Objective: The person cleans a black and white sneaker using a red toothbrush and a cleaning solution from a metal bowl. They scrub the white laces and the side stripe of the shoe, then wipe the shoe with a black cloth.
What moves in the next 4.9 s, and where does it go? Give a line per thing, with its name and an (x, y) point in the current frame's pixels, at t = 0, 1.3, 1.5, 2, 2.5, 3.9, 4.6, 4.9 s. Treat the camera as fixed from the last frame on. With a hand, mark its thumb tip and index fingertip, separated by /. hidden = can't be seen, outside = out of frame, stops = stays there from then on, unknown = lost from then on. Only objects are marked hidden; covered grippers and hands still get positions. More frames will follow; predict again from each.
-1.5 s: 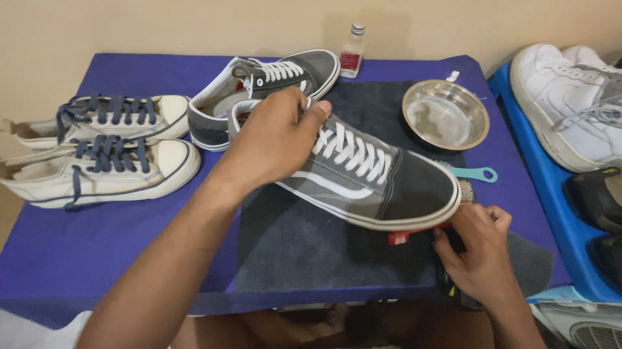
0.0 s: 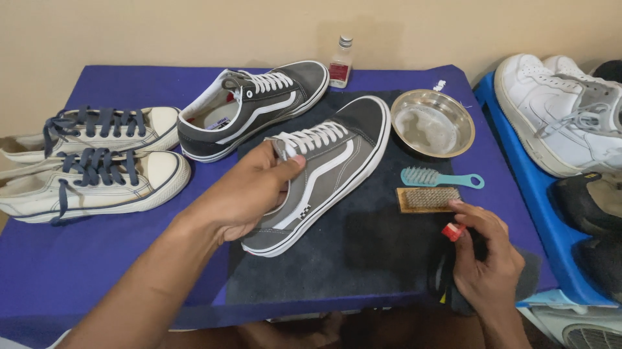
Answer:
black and white sneaker: (319, 174) (319, 177) (313, 184) (315, 185) (313, 184) (319, 150) (343, 176) (336, 172)
red toothbrush: (461, 231) (470, 143) (458, 149) (450, 157) (450, 158) (428, 172) (450, 195) (446, 193)
left hand: (304, 157)/(294, 162) (320, 167)/(292, 180) (310, 170)/(290, 191) (317, 161)/(307, 197) (314, 167)/(297, 193) (291, 128)/(304, 148) (325, 132)/(317, 159) (304, 135)/(330, 158)
right hand: (463, 224)/(457, 220) (471, 152)/(470, 137) (457, 152)/(453, 142) (452, 164)/(450, 151) (453, 167)/(452, 154) (437, 174)/(432, 168) (463, 197)/(460, 184) (457, 196)/(456, 183)

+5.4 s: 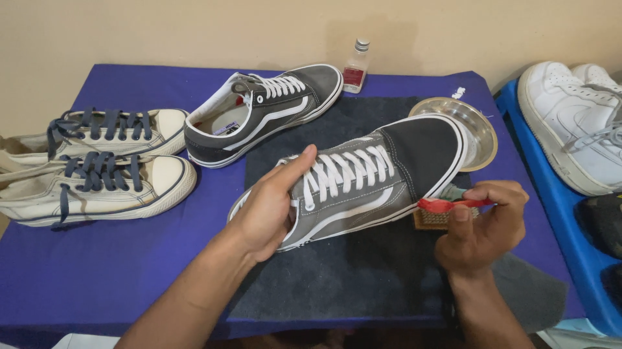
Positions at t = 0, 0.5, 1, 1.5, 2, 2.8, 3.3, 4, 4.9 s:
black and white sneaker: (352, 186) (335, 247) (328, 238) (328, 233) (327, 233) (328, 234) (332, 236) (330, 236) (329, 224)
red toothbrush: (461, 205) (482, 225) (421, 220) (401, 202) (381, 234) (405, 198) (422, 176) (418, 176) (406, 198)
left hand: (314, 149)/(349, 170) (358, 196)/(317, 211) (384, 171)/(359, 197) (381, 171)/(333, 182) (381, 172)/(332, 180) (382, 173)/(334, 183) (374, 169)/(358, 195) (372, 165)/(356, 195) (367, 152)/(351, 178)
right hand: (466, 206)/(475, 197) (504, 220)/(483, 205) (399, 239)/(413, 220) (369, 225)/(399, 209) (349, 260)/(379, 239) (360, 222)/(400, 202) (395, 180)/(421, 180) (390, 183)/(411, 180) (365, 217)/(399, 201)

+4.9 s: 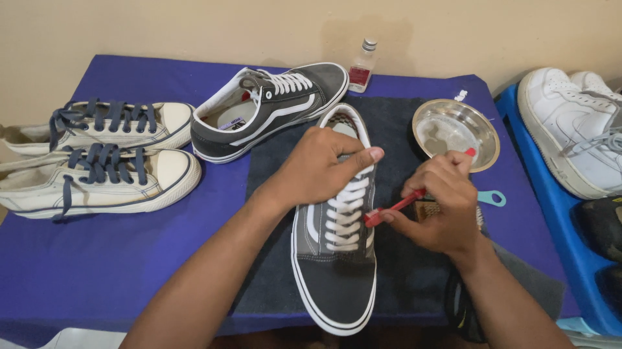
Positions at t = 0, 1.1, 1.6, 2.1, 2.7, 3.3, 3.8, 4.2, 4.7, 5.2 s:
red toothbrush: (413, 197) (409, 201) (498, 163) (492, 157) (486, 177) (484, 178) (429, 173) (413, 150) (413, 147) (404, 160)
left hand: (377, 150)/(359, 176) (382, 152)/(337, 168) (377, 158)/(357, 180) (358, 161)/(349, 180) (358, 159)/(348, 178) (376, 163)/(358, 180) (370, 158)/(345, 176) (364, 158)/(367, 175) (364, 155)/(369, 173) (357, 162)/(367, 178)
right hand: (373, 214)/(405, 200) (360, 230)/(399, 209) (486, 162)/(480, 153) (485, 157)/(480, 145) (484, 182)/(481, 165) (484, 184)/(479, 168) (422, 179)/(418, 184) (391, 159)/(401, 157) (393, 149)/(402, 151) (381, 165)/(393, 166)

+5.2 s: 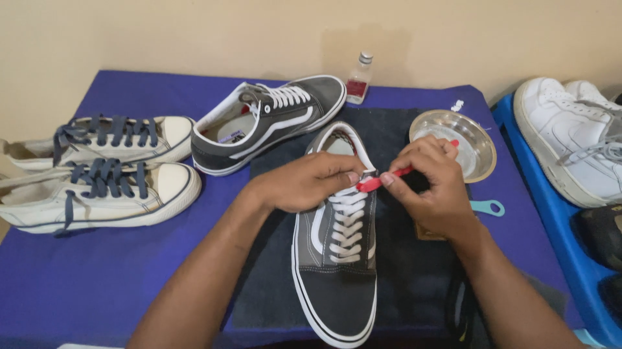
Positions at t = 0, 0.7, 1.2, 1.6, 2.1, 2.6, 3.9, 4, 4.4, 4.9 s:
red toothbrush: (402, 171) (400, 190) (394, 210) (403, 197) (398, 209) (396, 213) (416, 182) (419, 176) (419, 171) (418, 165)
left hand: (356, 173)/(366, 188) (365, 175)/(363, 188) (359, 168)/(360, 187) (370, 168)/(336, 180) (370, 167)/(337, 181) (371, 168)/(337, 180) (370, 167)/(338, 181) (369, 168)/(341, 183) (360, 163)/(363, 185) (358, 167)/(361, 190)
right hand: (380, 175)/(391, 176) (371, 207)/(393, 198) (365, 234)/(387, 218) (368, 217)/(394, 207) (364, 234)/(392, 219) (363, 236)/(393, 223) (376, 198)/(397, 191) (384, 179)/(406, 180) (387, 171)/(403, 173) (391, 159)/(403, 167)

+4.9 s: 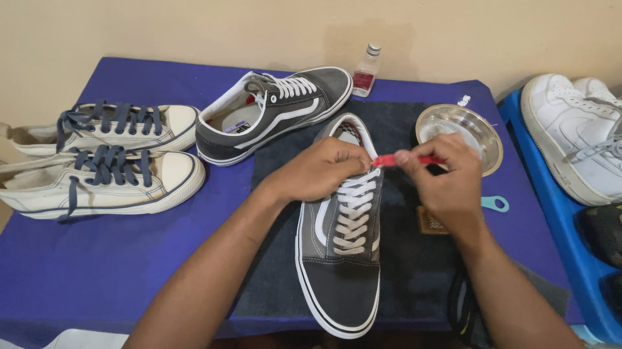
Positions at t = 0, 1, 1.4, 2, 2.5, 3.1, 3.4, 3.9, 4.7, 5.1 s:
red toothbrush: (424, 159) (418, 171) (397, 205) (400, 208) (403, 196) (422, 165) (423, 167) (420, 171) (428, 159) (404, 210)
left hand: (364, 160)/(365, 183) (367, 160)/(363, 181) (378, 161)/(343, 174) (377, 159)/(341, 172) (377, 159)/(342, 172) (377, 158)/(344, 173) (376, 158)/(345, 175) (370, 153)/(361, 179) (368, 154)/(369, 176) (375, 159)/(344, 173)
right hand: (396, 153)/(408, 161) (384, 178)/(402, 176) (369, 231)/(388, 217) (368, 236)/(395, 219) (374, 222)/(394, 204) (382, 179)/(401, 177) (388, 173)/(407, 171) (386, 180)/(402, 176) (397, 159)/(414, 161) (373, 237)/(396, 224)

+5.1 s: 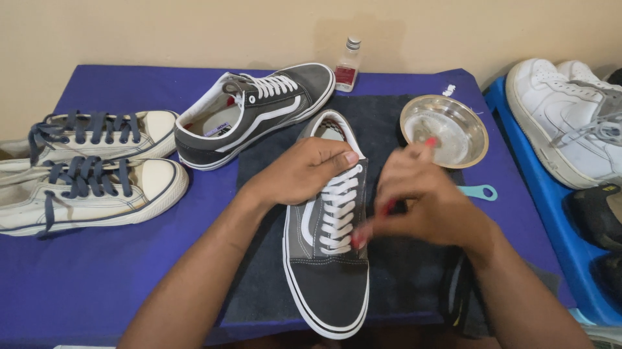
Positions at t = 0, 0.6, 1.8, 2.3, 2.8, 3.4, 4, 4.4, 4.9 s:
red toothbrush: (389, 206) (388, 204) (412, 169) (393, 199) (400, 199) (395, 199) (503, 141) (486, 148) (506, 142)
left hand: (357, 155)/(328, 171) (359, 157)/(326, 172) (359, 160)/(356, 176) (359, 166)/(355, 183) (372, 167)/(341, 185) (371, 168)/(345, 188) (365, 164)/(331, 179) stops
right hand: (359, 234)/(381, 220) (353, 236)/(379, 217) (382, 172)/(404, 178) (349, 223)/(383, 202) (355, 217)/(391, 201) (345, 232)/(382, 203) (473, 125)/(483, 129) (445, 141)/(458, 143) (455, 130)/(477, 131)

